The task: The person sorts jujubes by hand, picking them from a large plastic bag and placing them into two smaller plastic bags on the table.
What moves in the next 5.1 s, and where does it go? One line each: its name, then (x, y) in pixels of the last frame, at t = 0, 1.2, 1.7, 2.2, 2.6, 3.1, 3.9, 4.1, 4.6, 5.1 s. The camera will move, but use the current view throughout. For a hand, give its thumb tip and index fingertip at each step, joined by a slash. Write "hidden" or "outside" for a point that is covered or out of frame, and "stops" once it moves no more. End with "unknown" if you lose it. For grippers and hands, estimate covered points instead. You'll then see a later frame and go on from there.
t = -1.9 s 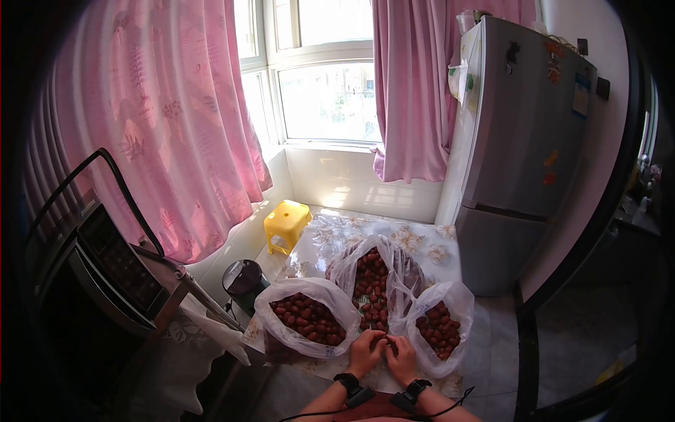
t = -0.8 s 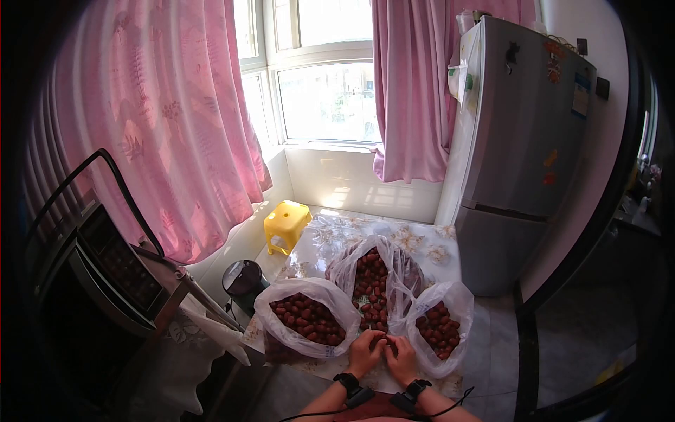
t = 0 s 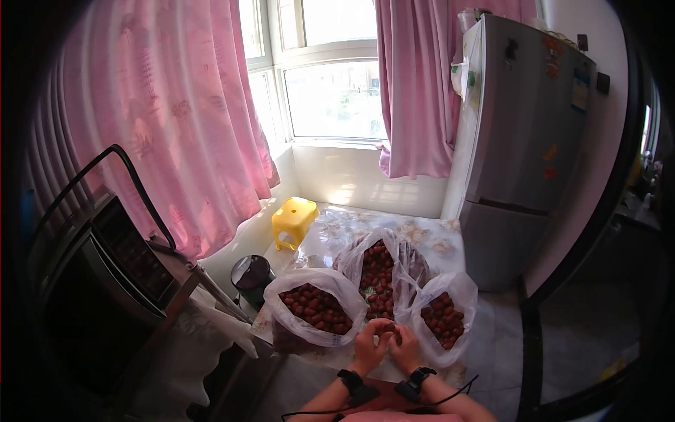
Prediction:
left hand: (388, 331)/(385, 323) (388, 345)/(393, 335) (383, 331)/(388, 315) (382, 332)/(384, 324) (382, 331)/(386, 326) (382, 331)/(385, 326) (385, 332)/(385, 327) (385, 332)/(385, 327) (381, 333)/(385, 324) (380, 334)/(385, 325)

